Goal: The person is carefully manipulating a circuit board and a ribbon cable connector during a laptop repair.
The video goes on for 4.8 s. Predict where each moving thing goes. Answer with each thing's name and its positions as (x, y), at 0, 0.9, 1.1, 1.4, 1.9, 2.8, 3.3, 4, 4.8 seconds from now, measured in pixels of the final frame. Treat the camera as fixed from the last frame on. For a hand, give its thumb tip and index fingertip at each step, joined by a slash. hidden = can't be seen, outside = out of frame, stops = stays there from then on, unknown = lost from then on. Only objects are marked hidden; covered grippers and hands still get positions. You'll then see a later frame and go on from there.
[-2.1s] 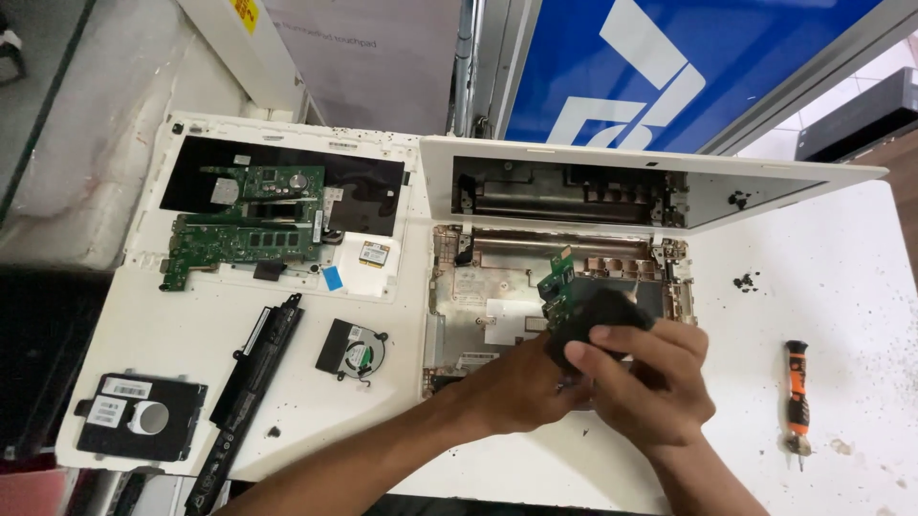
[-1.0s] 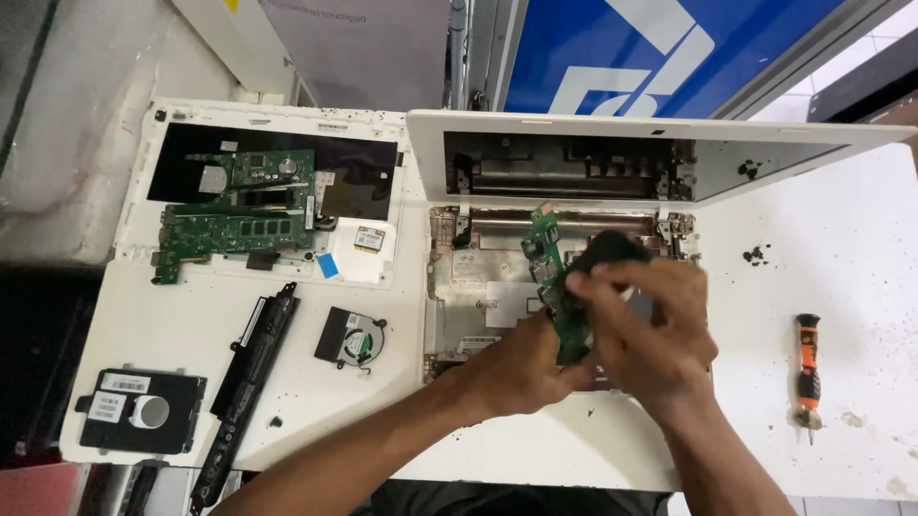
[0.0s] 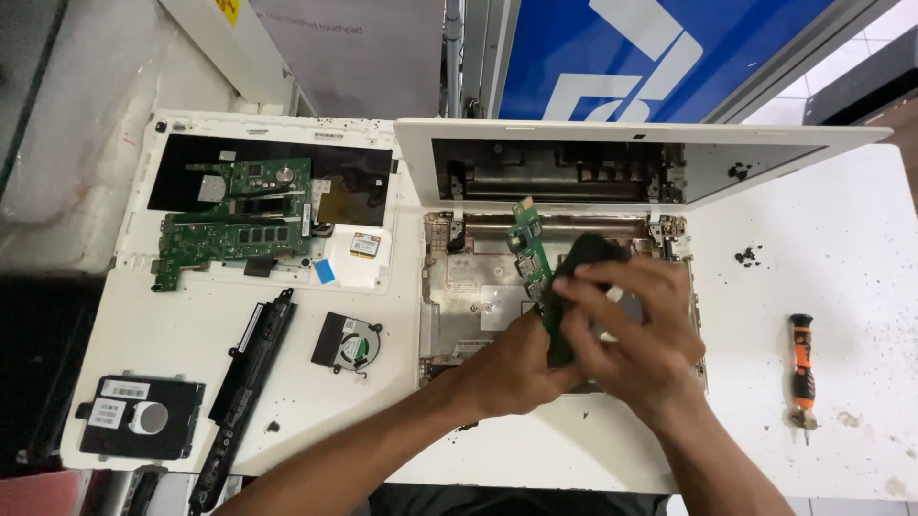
green circuit board with USB ports and ribbon cable: (542, 287) (539, 264) (549, 289) (549, 288) (543, 274) (539, 271) (554, 293) stops
black cleaning sponge: (587, 267) (567, 293) (605, 252) (598, 252) (587, 281) (575, 280) (620, 255) (608, 260) (603, 270)
left hand: (598, 357)/(590, 351) (591, 351)/(579, 345) (585, 349)/(569, 348) (589, 356)/(570, 359) (592, 358)/(582, 342) (593, 355)/(584, 343) (596, 352)/(606, 321) (593, 353)/(595, 332) (590, 358)/(580, 351)
right hand: (580, 289)/(562, 284) (557, 322)/(543, 324) (605, 270)/(588, 272) (593, 277)/(573, 274) (599, 305)/(572, 307) (569, 302)/(558, 303) (612, 270)/(603, 276) (600, 278)/(595, 277) (599, 296)/(588, 293)

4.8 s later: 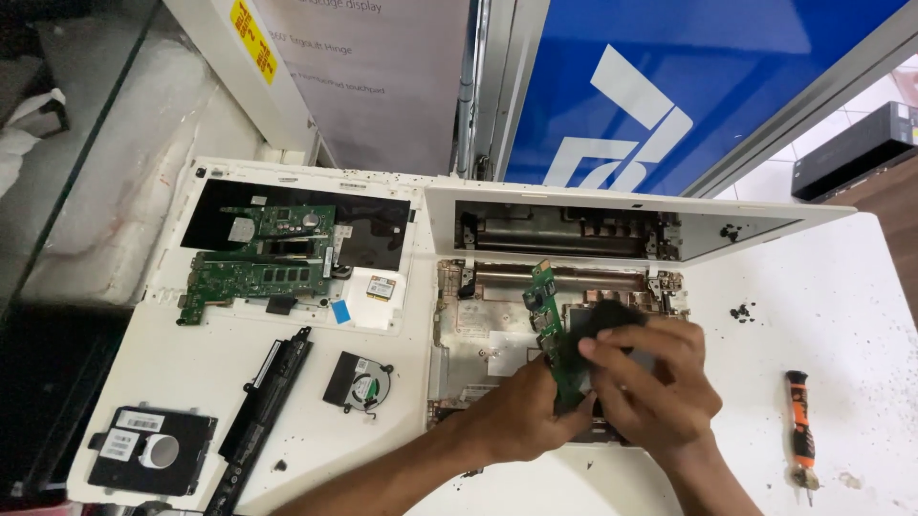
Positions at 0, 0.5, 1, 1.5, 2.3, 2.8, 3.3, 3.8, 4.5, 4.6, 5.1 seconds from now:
green circuit board with USB ports and ribbon cable: (555, 341) (546, 314) (542, 316) (539, 310) (547, 332) (543, 329) (539, 315) (540, 322) (539, 328) stops
black cleaning sponge: (604, 322) (570, 350) (572, 344) (574, 328) (593, 309) (594, 318) (567, 352) (574, 354) (598, 351) (567, 367) (584, 329)
left hand: (593, 408)/(583, 401) (611, 431)/(613, 324) (592, 401)/(578, 406) (594, 401)/(580, 402) (603, 406)/(585, 411) (606, 397)/(605, 378) (614, 401)/(617, 363) (605, 424)/(613, 325) (607, 422)/(612, 338) (599, 420)/(611, 352) (600, 390)/(606, 318)
right hand: (600, 347)/(590, 344) (561, 379)/(556, 378) (570, 373)/(559, 370) (570, 358)/(559, 355) (588, 336)/(578, 326) (595, 343)/(582, 335) (571, 391)/(551, 385) (578, 389)/(560, 385) (602, 396)/(585, 381) (567, 421)/(552, 404) (585, 357)/(573, 355)

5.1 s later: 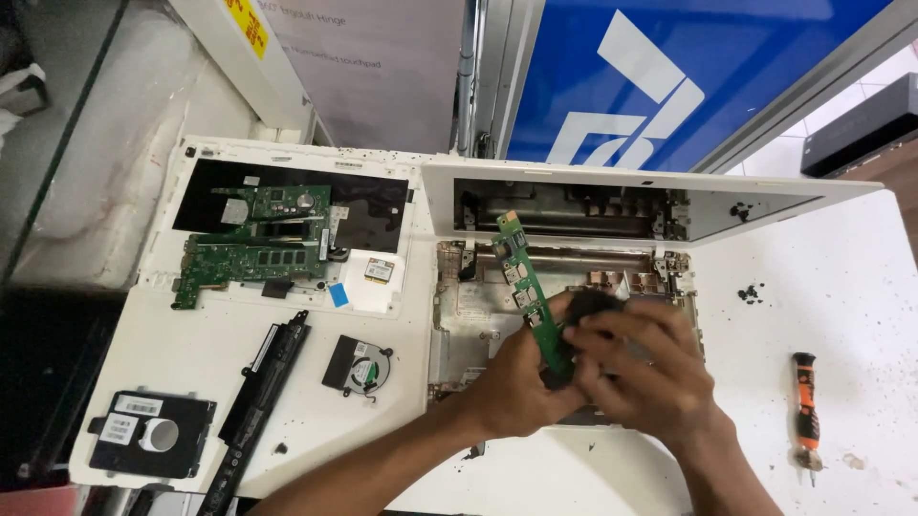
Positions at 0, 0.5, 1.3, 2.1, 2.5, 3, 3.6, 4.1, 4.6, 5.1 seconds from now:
green circuit board with USB ports and ribbon cable: (536, 310) (534, 311) (494, 335) (496, 339) (481, 335) (486, 320) (488, 314) (485, 319) (486, 310) (495, 312)
black cleaning sponge: (588, 311) (595, 315) (584, 333) (578, 319) (594, 294) (591, 315) (607, 305) (580, 316) (594, 303) (566, 322)
left hand: (603, 374)/(611, 300) (603, 387)/(570, 267) (581, 366)/(538, 279) (574, 344)/(544, 279) (565, 341)/(549, 309) (576, 348)/(549, 318) (571, 345)/(556, 317) (573, 344)/(553, 318) (564, 333)/(556, 302) (584, 354)/(573, 273)
right hand: (588, 340)/(576, 338) (596, 354)/(581, 347) (581, 373)/(566, 360) (569, 329)/(571, 322) (591, 320)/(581, 310) (594, 349)/(581, 345) (613, 328)/(599, 326) (571, 345)/(559, 336) (608, 313)/(598, 310) (559, 350)/(549, 343)

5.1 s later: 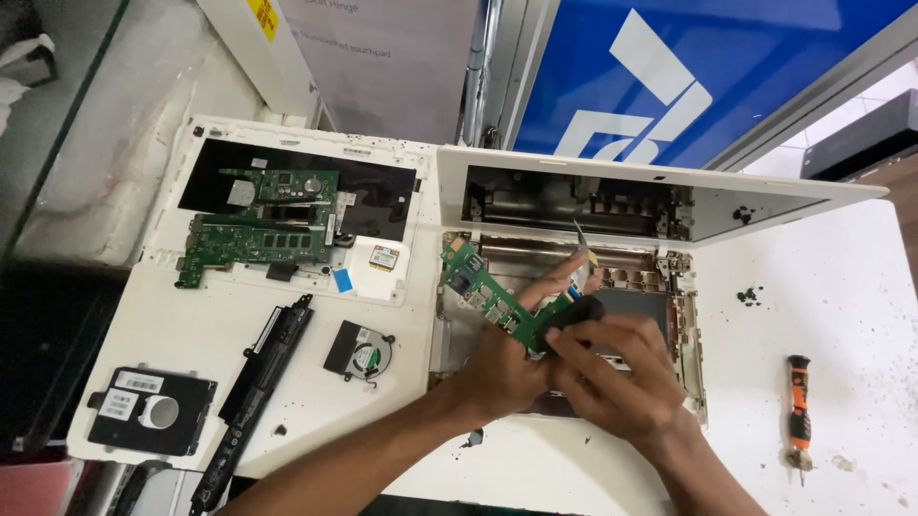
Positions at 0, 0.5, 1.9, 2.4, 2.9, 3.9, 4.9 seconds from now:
green circuit board with USB ports and ribbon cable: (502, 302) (513, 303) (539, 310) (526, 306) (538, 315) (526, 315) (516, 294)
black cleaning sponge: (572, 315) (594, 304) (587, 320) (613, 347) (588, 326) (609, 362) (569, 350)
left hand: (589, 347)/(581, 267) (592, 347)/(585, 281) (599, 374)/(601, 286) (594, 361)/(586, 277) (600, 376)/(593, 279) (591, 378)/(581, 275) (591, 395)/(573, 261)
right hand: (564, 343)/(555, 336) (596, 320)/(583, 316) (596, 320)/(594, 314) (601, 341)/(607, 337) (594, 330)/(600, 327) (594, 342)/(598, 341) (566, 381)/(557, 369)

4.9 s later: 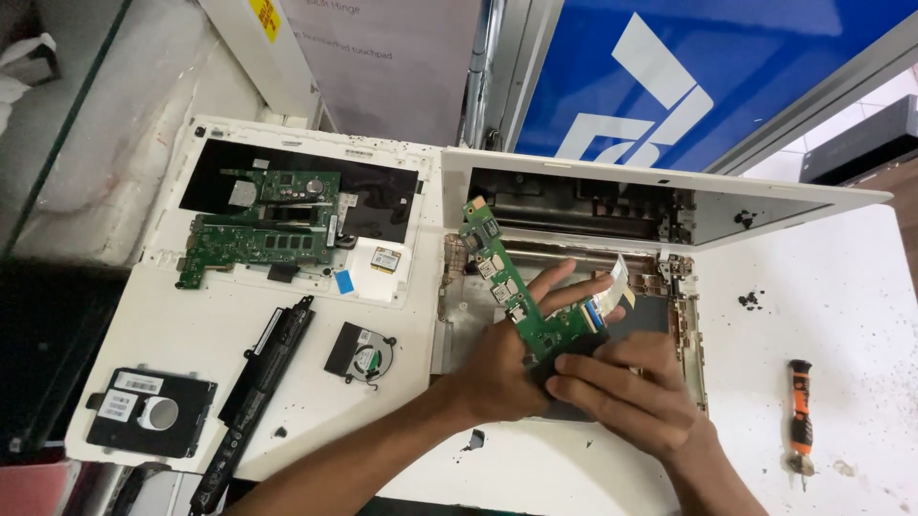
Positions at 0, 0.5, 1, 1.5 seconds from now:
black cleaning sponge: (569, 353) (583, 314) (561, 330) (567, 323)
left hand: (592, 399)/(574, 264) (589, 363)/(597, 284) (594, 365)/(601, 288) (595, 366)/(575, 269)
right hand: (567, 384)/(558, 372) (577, 355)/(565, 335) (561, 370)/(549, 348) (568, 361)/(557, 338)

